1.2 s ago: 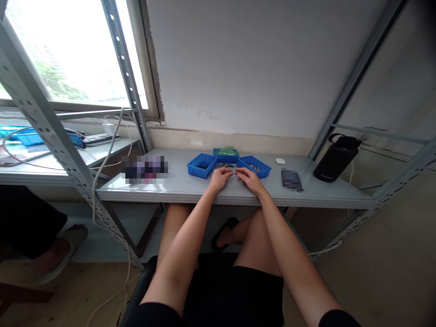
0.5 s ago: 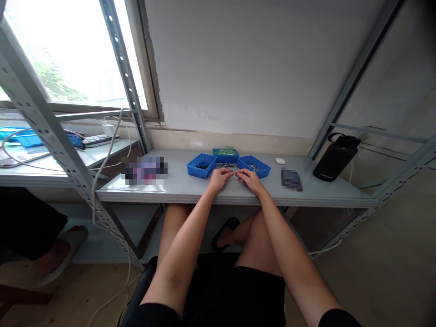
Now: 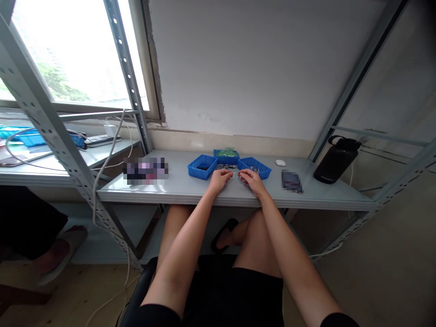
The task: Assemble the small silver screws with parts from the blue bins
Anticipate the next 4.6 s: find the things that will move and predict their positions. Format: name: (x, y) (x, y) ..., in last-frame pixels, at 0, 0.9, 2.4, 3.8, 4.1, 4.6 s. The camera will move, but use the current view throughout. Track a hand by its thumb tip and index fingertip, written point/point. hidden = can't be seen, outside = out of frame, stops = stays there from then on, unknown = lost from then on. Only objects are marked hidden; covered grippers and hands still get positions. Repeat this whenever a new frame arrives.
small silver screw: (236, 174) (247, 165) hidden hidden hidden hidden
right hand: (240, 173)/(238, 174) (243, 172)/(248, 160) (243, 171)/(249, 160) (234, 177)/(232, 169) (235, 178)/(233, 175) (236, 178)/(235, 176)

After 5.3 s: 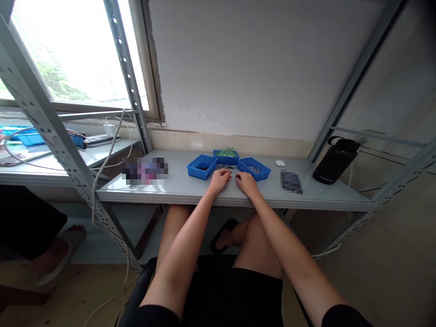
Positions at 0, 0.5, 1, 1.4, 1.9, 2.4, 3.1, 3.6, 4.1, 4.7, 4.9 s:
right hand: (238, 178)/(235, 177) (238, 176)/(234, 173) (236, 175)/(231, 172) (235, 174)/(234, 174) (237, 173)/(237, 175) (239, 171)/(239, 174) (233, 178)/(232, 180) (235, 173)/(233, 172) (235, 174)/(234, 176) (238, 171)/(238, 173) (239, 170)/(239, 173)

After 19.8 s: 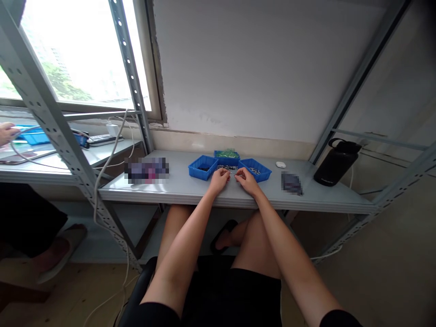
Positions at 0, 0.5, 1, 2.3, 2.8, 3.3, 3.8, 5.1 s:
right hand: (235, 176)/(236, 175) (238, 173)/(237, 172) (242, 171)/(248, 161) (236, 179)/(235, 175) (240, 179)/(237, 176) (243, 183)/(243, 183) (242, 179)/(238, 179) (235, 172)/(231, 171)

